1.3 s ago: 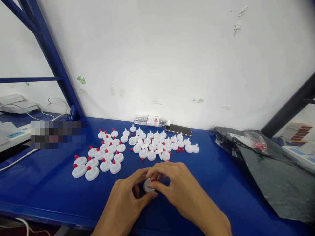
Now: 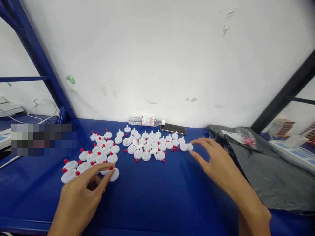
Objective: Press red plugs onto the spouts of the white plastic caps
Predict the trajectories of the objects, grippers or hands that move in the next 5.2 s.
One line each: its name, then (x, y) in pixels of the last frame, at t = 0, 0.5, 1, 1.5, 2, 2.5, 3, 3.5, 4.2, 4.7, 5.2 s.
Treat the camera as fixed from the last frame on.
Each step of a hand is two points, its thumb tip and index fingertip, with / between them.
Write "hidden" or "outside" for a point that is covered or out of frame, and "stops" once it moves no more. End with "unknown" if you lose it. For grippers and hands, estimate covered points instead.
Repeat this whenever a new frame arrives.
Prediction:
white spouted cap: (190, 147) (190, 147) (192, 148) (175, 170) (141, 185) (141, 187) (141, 186) (142, 186) (147, 191) (131, 176) (97, 163)
small red plug: (164, 161) (164, 161) (164, 161) (164, 161) (164, 161) (158, 167) (149, 178) (150, 178) (138, 174) (131, 172) (112, 164)
left hand: (113, 171)/(113, 166) (109, 170)/(108, 162) (112, 168)/(107, 156) (135, 186)/(133, 167) (148, 186)/(148, 178) (149, 185)/(149, 178) (147, 187)/(144, 171) (147, 188)/(145, 172) (147, 188)/(151, 178) (130, 173)/(130, 171) (93, 158)/(96, 158)
right hand: (192, 152)/(190, 144) (194, 158)/(190, 143) (196, 154)/(189, 143) (175, 167)/(169, 162) (170, 157)/(167, 159) (167, 164)/(164, 166) (150, 175)/(147, 180) (151, 174)/(148, 181) (148, 177)/(151, 181) (155, 164)/(161, 173) (161, 160)/(164, 169)

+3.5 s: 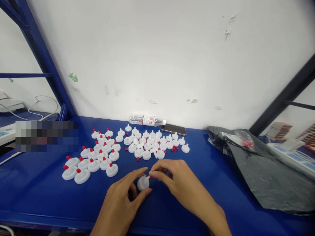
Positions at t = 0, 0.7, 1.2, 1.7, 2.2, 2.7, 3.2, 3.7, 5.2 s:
white spouted cap: (143, 184) (148, 188) (132, 174) (99, 160) (100, 159) (83, 164) stops
white spouted cap: (186, 149) (186, 149) (186, 149) (186, 149) (185, 148) (159, 170) (139, 172) (127, 167) (100, 179)
small red plug: (151, 176) (139, 172) (132, 170) (114, 161) (98, 154) (80, 159) stops
left hand: (147, 186)/(146, 171) (148, 186)/(152, 177) (131, 170)/(132, 169) (96, 156)/(97, 156) (96, 156)/(94, 152) (131, 177)/(127, 161) (144, 175)/(141, 168) (132, 170)/(130, 162) (107, 179)/(103, 174)
right hand: (152, 172)/(149, 179) (149, 175)/(152, 179) (156, 162)/(162, 171) (162, 159)/(165, 168) (186, 160)/(183, 144) (165, 164)/(161, 164) (178, 148)/(178, 148) (172, 147)/(170, 149) (137, 175)/(132, 179)

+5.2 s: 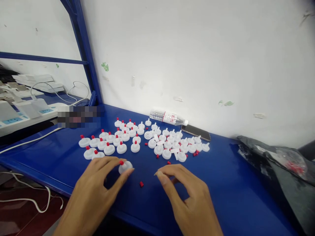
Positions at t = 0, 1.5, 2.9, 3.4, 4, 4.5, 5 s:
white spouted cap: (125, 168) (119, 165) stops
white spouted cap: (176, 151) (176, 151) (183, 150) (159, 167) (154, 173) (154, 175) (153, 171)
small red plug: hidden hidden hidden hidden (167, 168) (160, 172) (156, 165)
left hand: (131, 170)/(126, 163) (164, 194)/(181, 193) (145, 172)/(148, 159) (158, 174)/(162, 160) (155, 177)/(158, 164) (155, 179)/(160, 165) (154, 174)/(155, 164)
right hand: (164, 174)/(158, 176) (163, 196)/(160, 178) (184, 151)/(185, 155) (164, 171)/(165, 170) (165, 168)/(167, 168) (162, 174)/(160, 173) (173, 160)/(168, 159)

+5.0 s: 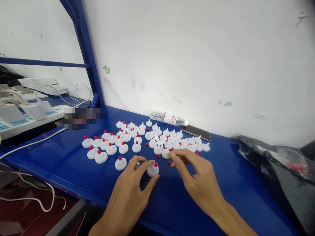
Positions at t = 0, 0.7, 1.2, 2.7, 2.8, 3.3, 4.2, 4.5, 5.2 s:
white spouted cap: (153, 170) (139, 160) (140, 161) (141, 160) (140, 161) (139, 156) stops
white spouted cap: (166, 153) (170, 157) (159, 157) (165, 157) (165, 157) (165, 157) (150, 167) (152, 169) (155, 173)
small red plug: (156, 165) (138, 155) hidden hidden hidden (139, 151) stops
small red plug: hidden hidden hidden (171, 164) (171, 164) (171, 164) (165, 167) (163, 167) (159, 168)
left hand: (155, 174)/(156, 164) (142, 164)/(140, 151) (148, 176)/(155, 167) (140, 157)/(142, 151) (140, 157)/(141, 148) (141, 159)/(143, 147) (153, 171)/(154, 160) (154, 175)/(156, 161) (157, 177)/(159, 169)
right hand: (172, 159)/(168, 158) (173, 153)/(167, 150) (169, 158)/(162, 157) (173, 159)/(165, 158) (172, 159)/(166, 158) (173, 158)/(167, 157) (168, 163)/(167, 165) (163, 167)/(161, 167) (164, 163)/(160, 159)

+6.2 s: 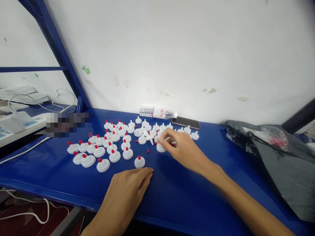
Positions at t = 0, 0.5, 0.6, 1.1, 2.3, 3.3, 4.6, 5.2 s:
white spouted cap: (140, 163) (140, 163) (140, 163) (140, 163) (140, 163) (140, 163) (140, 163) (133, 162)
white spouted cap: (161, 147) (165, 176) (166, 178) (168, 180) (139, 152) (99, 130) hidden hidden
small red plug: (139, 157) (139, 157) (139, 157) (139, 157) (139, 157) (139, 157) (139, 157) (133, 157)
small red plug: (153, 170) (156, 170) hidden hidden (134, 147) (98, 124) hidden hidden
left hand: (148, 174)/(153, 174) (151, 172)/(157, 171) (151, 170)/(158, 170) (157, 177)/(170, 178) (134, 152)/(135, 147) (106, 128)/(103, 124) (169, 125)/(168, 129) (161, 185)/(167, 159)
right hand: (157, 141)/(161, 146) (156, 172)/(159, 174) (156, 177)/(161, 176) (158, 184)/(164, 175) (160, 137)/(151, 142) (181, 123)/(174, 129) (165, 136)/(164, 125) (174, 132)/(171, 126)

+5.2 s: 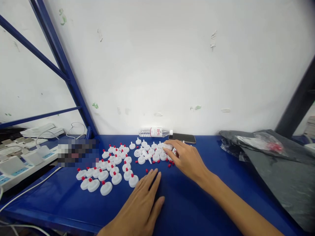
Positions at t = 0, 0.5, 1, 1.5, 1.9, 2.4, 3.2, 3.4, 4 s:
white spouted cap: (106, 189) (96, 192) (89, 190) hidden hidden hidden hidden hidden hidden
white spouted cap: (167, 148) (166, 151) (165, 152) (160, 158) (156, 169) (154, 173) (128, 172) stops
small red plug: (103, 183) (94, 187) (87, 185) hidden hidden hidden hidden hidden hidden
small red plug: (147, 170) (147, 170) (147, 170) (147, 170) (143, 167) (143, 172) (130, 167) stops
left hand: (160, 203)/(164, 175) (135, 178)/(139, 163) (128, 171)/(135, 162) (137, 163)/(139, 163) (145, 169)/(148, 166) (146, 173)/(150, 172) (125, 167)/(131, 169) (128, 167)/(132, 159) (140, 173)/(143, 166)
right hand: (166, 148)/(164, 143) (165, 151)/(162, 147) (164, 153)/(161, 149) (157, 162)/(156, 157) (151, 175)/(151, 168) (149, 183)/(150, 165) (172, 147)/(172, 149) (173, 146)/(173, 148) (171, 153)/(169, 152)

